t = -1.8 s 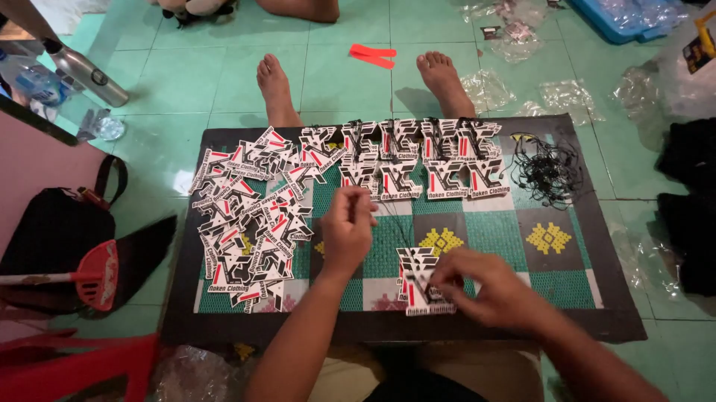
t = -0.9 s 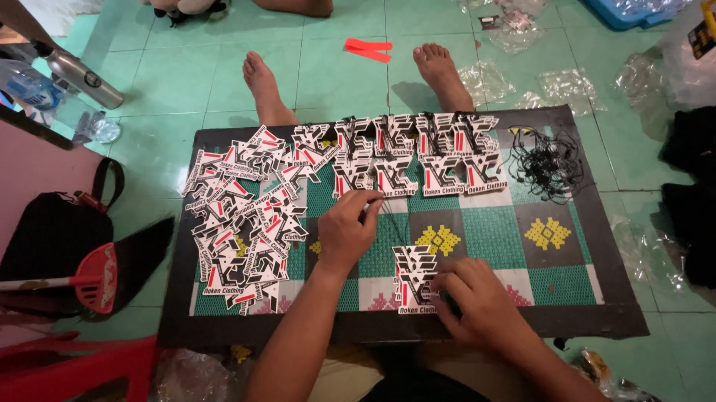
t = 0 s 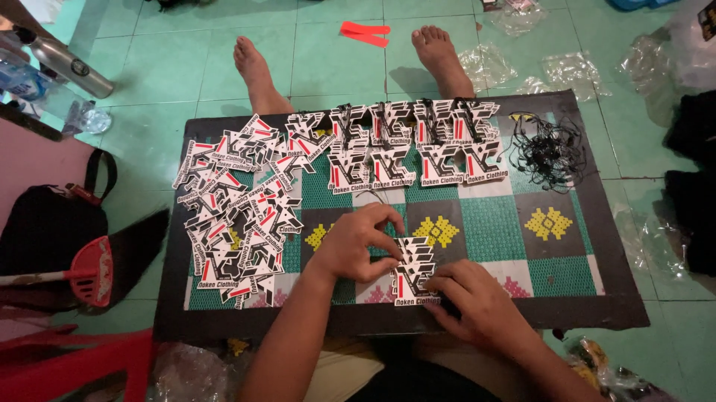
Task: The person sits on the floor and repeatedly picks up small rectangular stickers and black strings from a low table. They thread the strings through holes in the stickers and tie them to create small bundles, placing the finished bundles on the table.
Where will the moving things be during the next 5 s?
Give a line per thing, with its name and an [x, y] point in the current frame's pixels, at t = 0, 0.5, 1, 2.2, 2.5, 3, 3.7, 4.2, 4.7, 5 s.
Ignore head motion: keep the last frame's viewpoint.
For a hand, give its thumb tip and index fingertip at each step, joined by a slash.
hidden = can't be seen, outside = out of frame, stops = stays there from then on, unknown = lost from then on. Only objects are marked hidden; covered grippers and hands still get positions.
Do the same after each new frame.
left hand: [401, 260]/[399, 261] [396, 259]/[403, 254] [391, 244]/[402, 238] [393, 251]/[405, 238] [390, 266]/[408, 239] [394, 270]/[407, 240] [400, 274]/[412, 237] [396, 237]/[401, 231] [400, 227]/[399, 224] [387, 224]/[401, 218]
right hand: [426, 301]/[426, 285] [426, 301]/[428, 288] [426, 301]/[429, 286] [427, 299]/[428, 280] [433, 291]/[437, 263] [433, 293]/[438, 262] [426, 303]/[432, 270] [425, 304]/[430, 282] [424, 303]/[425, 290] [424, 304]/[423, 288]

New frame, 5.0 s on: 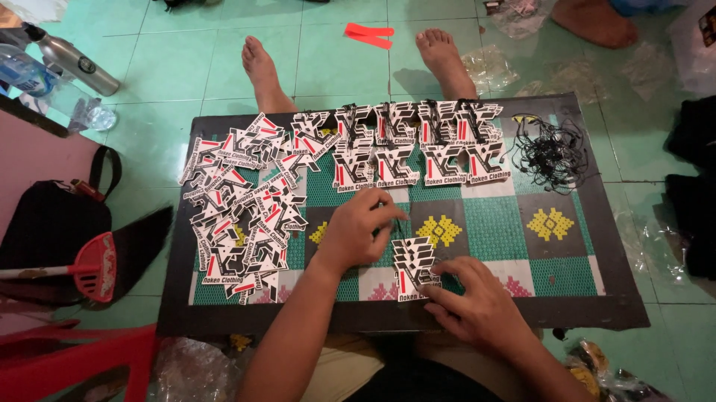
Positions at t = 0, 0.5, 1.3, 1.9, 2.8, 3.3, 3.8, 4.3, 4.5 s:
Noken Clothing logo tag: [415, 280] [415, 279] [416, 247] [417, 240] [417, 251] stops
small stack of strung logo tags: [413, 252] [414, 253] [414, 228] [414, 220] [415, 228] stops
Noken Clothing logo tag: hidden hidden hidden [284, 217] [282, 230] [303, 227] [405, 190] stops
black string: hidden hidden hidden hidden hidden hidden hidden [532, 155] [566, 146]
left hand: [390, 223]/[403, 217] [408, 231]/[408, 229] [404, 200]/[394, 196] [399, 188]/[395, 190] [294, 243]/[285, 237] [307, 226]/[294, 218] [414, 196]/[409, 192] stops
right hand: [426, 303]/[425, 287] [428, 303]/[421, 288] [424, 276]/[419, 263] [425, 270]/[419, 251] [483, 259]/[483, 237] [557, 168]/[568, 154] [520, 172]/[528, 166] [536, 148]/[544, 155] [590, 144]/[598, 139]

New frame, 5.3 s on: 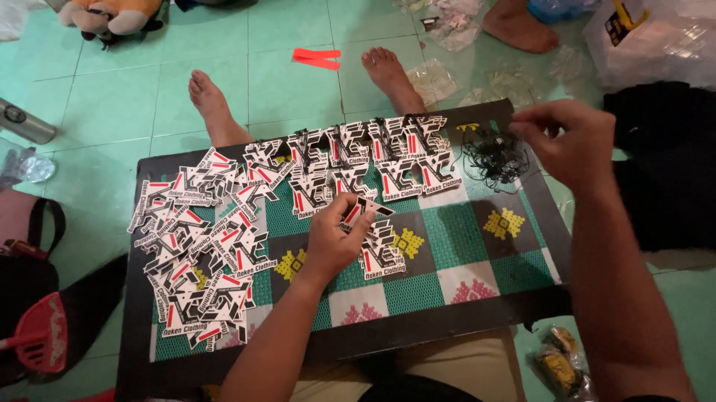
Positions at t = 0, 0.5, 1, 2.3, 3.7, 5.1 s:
Noken Clothing logo tag: [362, 213] [365, 215] [365, 216] [376, 227] [377, 227] [384, 254]
black string: [510, 138] [536, 132] [555, 122] [393, 219] [389, 224] [368, 225]
left hand: [373, 215]/[368, 210] [372, 217]/[367, 213] [374, 218]/[369, 215] [394, 233]/[385, 218] [392, 235]/[385, 216] [354, 210]/[360, 212]
right hand: [513, 123]/[519, 119] [555, 99]/[560, 101] [563, 97]/[563, 100] [399, 215]/[391, 215] [394, 217]/[393, 215] [402, 242]/[398, 223]

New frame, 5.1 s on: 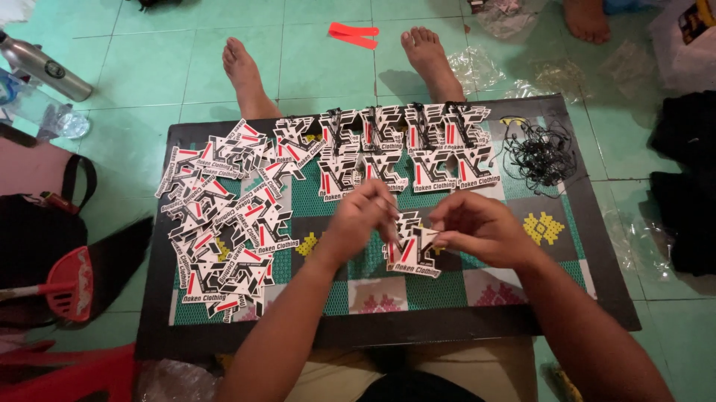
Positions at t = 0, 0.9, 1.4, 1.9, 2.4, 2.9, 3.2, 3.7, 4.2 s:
black string: [398, 219] [384, 200] stops
left hand: [384, 202]/[391, 204] [363, 183]/[365, 182] [363, 186]/[365, 186] [364, 190]/[370, 185] [352, 202]/[352, 195] [376, 242]/[379, 227] [381, 240]/[388, 226] [382, 256]/[386, 230] [382, 262]/[386, 229]
right hand: [434, 241]/[431, 221] [415, 257]/[412, 250] [413, 252]/[409, 250] [413, 265]/[416, 256] [413, 265]/[414, 254] [432, 236]/[415, 214] [429, 237]/[418, 222] [435, 233]/[430, 224] [432, 257]/[433, 240]

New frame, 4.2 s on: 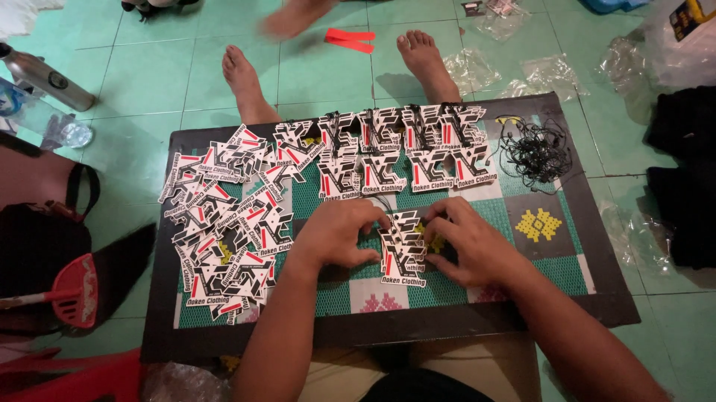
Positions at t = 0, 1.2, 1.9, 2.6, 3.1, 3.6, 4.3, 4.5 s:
Noken Clothing logo tag: [403, 260] [403, 265] [401, 278] stops
Noken Clothing logo tag: [271, 233] [271, 233] [256, 238] [373, 234] [387, 216] [379, 198] [403, 223] [409, 218]
black string: hidden hidden hidden hidden [512, 166] [527, 166] [442, 219] [438, 223]
left hand: [380, 262]/[383, 230] [382, 260]/[387, 230] [265, 257]/[248, 218] [378, 250]/[374, 238] [390, 219]/[393, 209] [388, 205]/[393, 178] [435, 239]/[429, 207] [431, 230]/[429, 224]
right hand: [430, 255]/[429, 239] [427, 241]/[425, 231] [413, 246]/[408, 240] [523, 185]/[521, 175] [502, 178]/[513, 174] [543, 156]/[548, 151] [469, 212]/[458, 206] [455, 222]/[444, 222]

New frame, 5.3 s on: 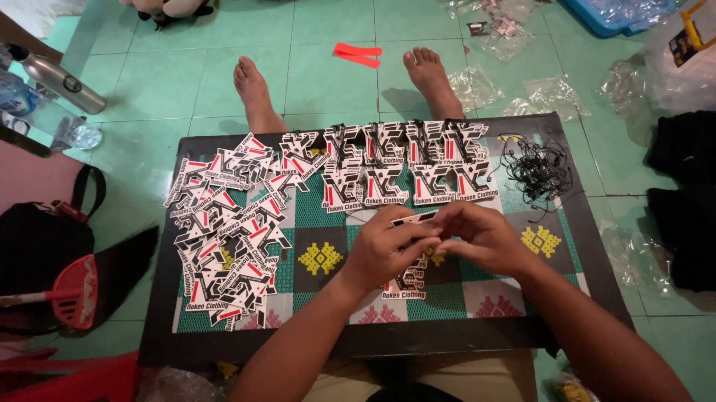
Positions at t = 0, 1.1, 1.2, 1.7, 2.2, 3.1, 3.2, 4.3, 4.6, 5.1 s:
Noken Clothing logo tag: [415, 224] [427, 230] [428, 231] [429, 232] [427, 236] [434, 290] [414, 286] [404, 291] [393, 297] [393, 297]
black string: [437, 237] [442, 229] [441, 230] [441, 231] [437, 228] [395, 227] [395, 219] [384, 212] [377, 217] [377, 217]
left hand: [435, 239]/[432, 232] [427, 251]/[420, 219] [425, 248]/[419, 219] [425, 250]/[421, 219] [430, 249]/[430, 215] [378, 197]/[376, 193] [382, 196]/[380, 191] [365, 193]/[367, 179] [282, 246]/[274, 212] [267, 258]/[262, 226]
right hand: [438, 250]/[433, 223] [445, 227]/[452, 227] [443, 226]/[450, 229] [443, 229]/[450, 230] [441, 227]/[445, 225] [445, 282]/[446, 276] [439, 292]/[440, 286] [426, 277]/[425, 267] [439, 283]/[439, 267] [474, 268]/[474, 260]

